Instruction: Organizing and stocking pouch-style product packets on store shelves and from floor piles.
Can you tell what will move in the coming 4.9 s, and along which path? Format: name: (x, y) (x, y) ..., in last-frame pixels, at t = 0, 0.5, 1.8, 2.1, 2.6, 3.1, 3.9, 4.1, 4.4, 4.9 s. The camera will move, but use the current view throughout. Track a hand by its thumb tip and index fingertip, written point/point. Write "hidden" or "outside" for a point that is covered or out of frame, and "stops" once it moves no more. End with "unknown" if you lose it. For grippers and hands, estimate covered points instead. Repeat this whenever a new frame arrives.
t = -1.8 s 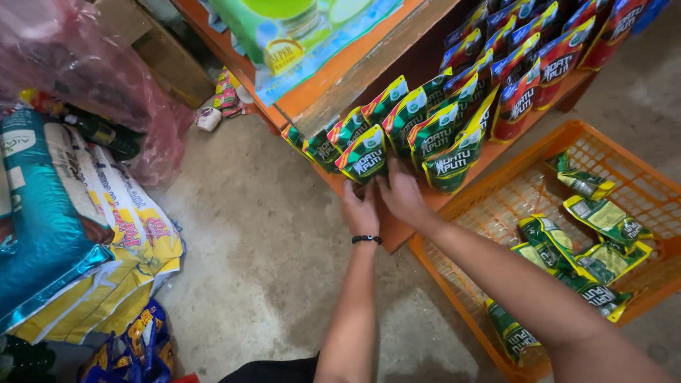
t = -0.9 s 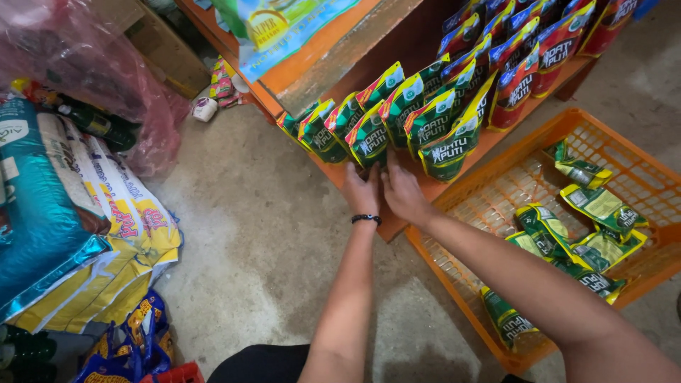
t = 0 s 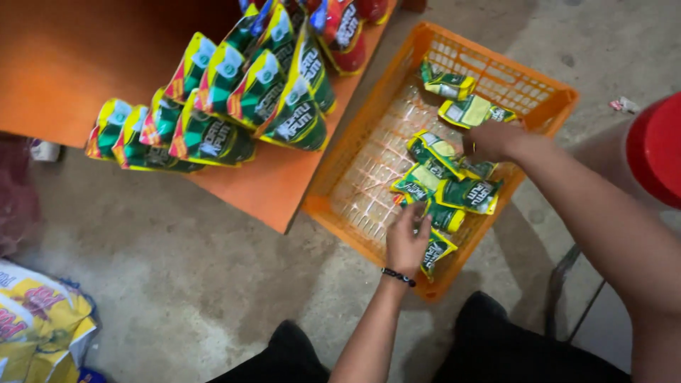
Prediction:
green Datu Puti pouch: (436, 154) (431, 156) (394, 205) (394, 200) (393, 184) (384, 193) (402, 202) (398, 178) (382, 160) (310, 202)
left hand: (429, 216)/(422, 204) (415, 187)/(405, 171) (383, 190)/(395, 183) (378, 189)/(389, 185) (382, 195)/(403, 195) (374, 203)/(367, 201) (392, 219)/(390, 209) (393, 222)/(378, 192) (383, 199)/(371, 175) (327, 217)/(303, 190)
right hand: (470, 162)/(467, 155) (448, 143)/(439, 137) (398, 207)/(382, 197) (403, 195)/(381, 187) (397, 179)/(386, 164) (391, 184)/(384, 179) (398, 169)/(397, 190) (393, 159)/(392, 151) (382, 141)/(371, 129) (298, 197)/(294, 194)

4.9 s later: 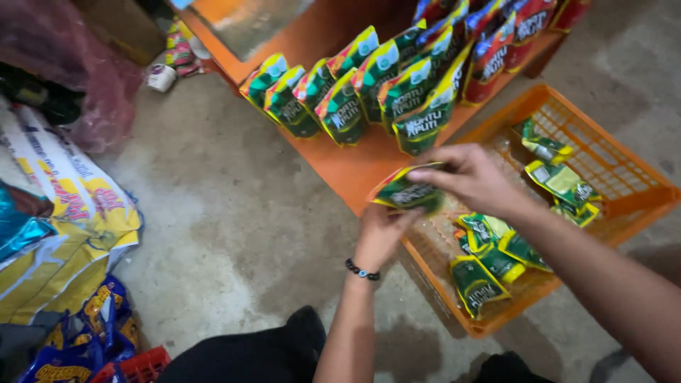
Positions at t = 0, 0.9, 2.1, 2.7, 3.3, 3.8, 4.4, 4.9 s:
green Datu Puti pouch: (409, 189) (319, 161) (325, 144) (325, 150) (333, 153) (329, 149) (316, 157) (301, 136)
left hand: (420, 208)/(404, 178) (331, 171)/(324, 150) (324, 158)/(308, 152) (331, 164)/(305, 155) (334, 161)/(328, 154) (330, 165)/(316, 153) (336, 162)/(316, 149) (338, 173)/(318, 175)
right hand: (416, 177)/(408, 174) (332, 172)/(338, 144) (335, 165)/(339, 149) (339, 174)/(336, 158) (336, 185)/(337, 157) (318, 157)/(322, 149) (304, 144)/(310, 143) (359, 128)/(356, 112)

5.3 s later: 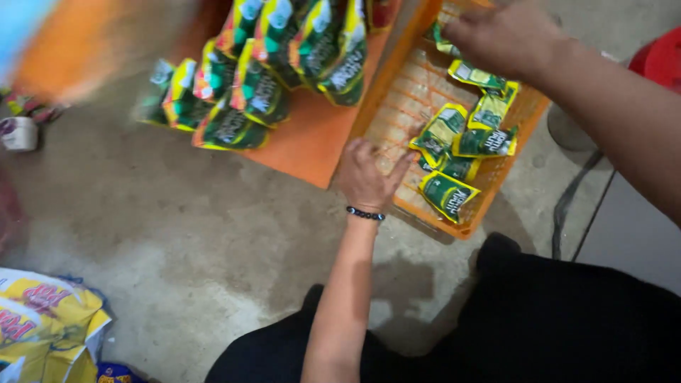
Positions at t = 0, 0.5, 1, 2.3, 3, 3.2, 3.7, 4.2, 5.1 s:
green Datu Puti pouch: (485, 143) (472, 136) (479, 146) (439, 150) (427, 156) (427, 155) (426, 158) (425, 142) (435, 137)
left hand: (412, 159)/(369, 144) (446, 151)/(431, 138) (473, 175)/(458, 135) (428, 159)/(421, 143) (419, 163)/(415, 155) (419, 160)/(411, 156) (423, 166)/(422, 162) (406, 157)/(403, 149) (437, 133)/(434, 123)
right hand: (458, 39)/(459, 32) (494, 152)/(492, 146) (490, 134)/(471, 128) (437, 159)/(443, 147) (443, 148)/(444, 142) (442, 149)/(444, 142) (426, 170)/(438, 161) (437, 138)/(441, 133) (461, 127)/(446, 136)

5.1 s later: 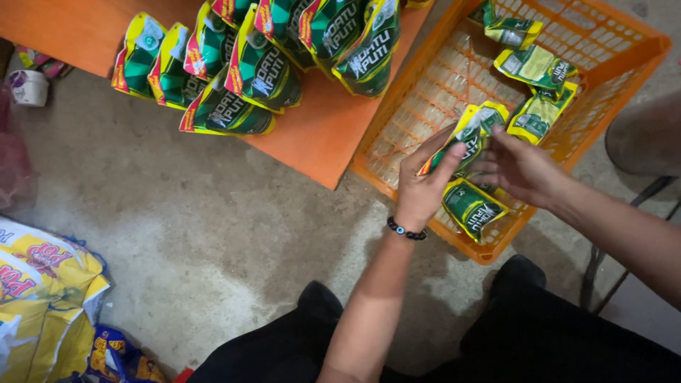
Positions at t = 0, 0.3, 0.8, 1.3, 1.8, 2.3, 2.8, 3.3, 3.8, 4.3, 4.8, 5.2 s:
green Datu Puti pouch: (458, 146) (444, 138) (414, 138) (432, 148) (432, 146) (319, 136) (300, 106) (301, 101) (305, 91) (287, 95) (282, 97) (287, 84)
left hand: (457, 146)/(459, 130) (428, 134)/(435, 124) (384, 129)/(380, 109) (432, 135)/(435, 130) (445, 164)/(426, 98) (342, 184)/(336, 165) (310, 144)/(287, 124) (311, 130)/(286, 114) (307, 125)/(296, 118) (299, 129)/(277, 120) (300, 127)/(274, 110) (311, 112)/(286, 99)
right hand: (492, 135)/(473, 142) (492, 123)/(479, 129) (472, 137)/(459, 142) (442, 187)/(428, 150) (436, 194)/(419, 176) (341, 187)/(320, 137) (312, 153)/(309, 109) (308, 139)/(307, 101) (318, 135)/(310, 109) (295, 141)/(289, 100) (302, 134)/(299, 95) (304, 123)/(304, 90)

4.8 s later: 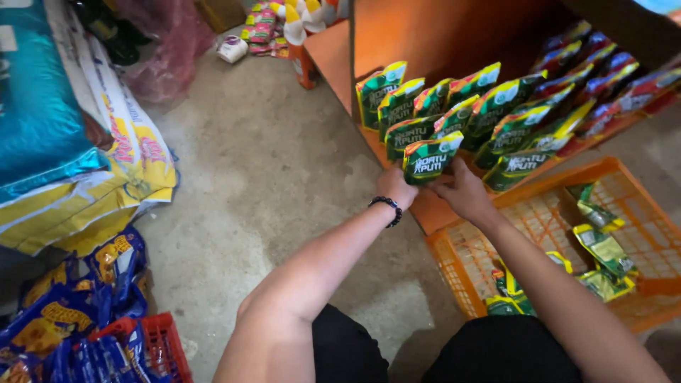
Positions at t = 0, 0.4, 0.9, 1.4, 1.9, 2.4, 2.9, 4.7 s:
green Datu Puti pouch: (430, 159) (440, 154) (451, 147) (451, 144) (449, 145) (447, 144) (460, 145) (460, 145)
plastic jar with red lid: (677, 363) (677, 363) (677, 363) (677, 363) (677, 363) (677, 363) (677, 363) (651, 320)
left hand: (425, 184)/(413, 163) (440, 179)/(426, 162) (450, 171)/(430, 156) (450, 168)/(422, 154) (452, 168)/(428, 157) (451, 170)/(428, 154) (430, 176)/(418, 164) (675, 266)/(667, 198)
right hand: (430, 187)/(444, 165) (438, 182)/(450, 164) (454, 182)/(457, 157) (451, 182)/(463, 149) (454, 181)/(466, 151) (455, 184)/(471, 153) (502, 231)/(496, 210) (632, 306)/(624, 252)

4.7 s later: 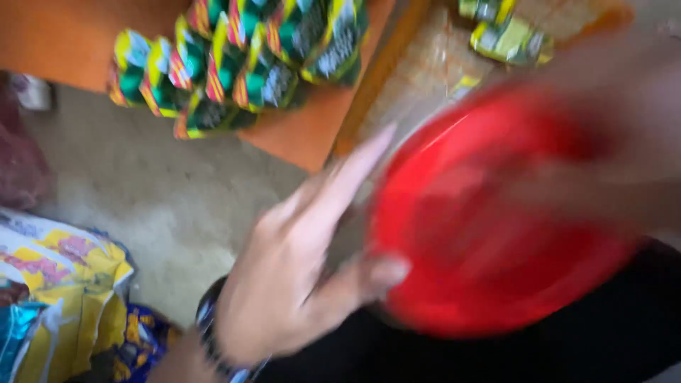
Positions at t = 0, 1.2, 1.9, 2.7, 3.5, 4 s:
green Datu Puti pouch: (453, 163) (453, 163) (470, 145) (460, 160) (415, 179) (399, 200)
plastic jar with red lid: (495, 207) (431, 300) (458, 316) (454, 329) (407, 361) (407, 361)
left hand: (406, 260)/(369, 137) (437, 333)/(448, 325) (461, 319)/(456, 316) (462, 333)/(444, 309) (408, 240)/(366, 182) (353, 240)/(362, 215)
right hand: (464, 215)/(439, 140) (550, 4)/outside (473, 180)/(476, 176) (468, 166)/(468, 164) (405, 196)/(408, 181) (326, 193)/(320, 159)

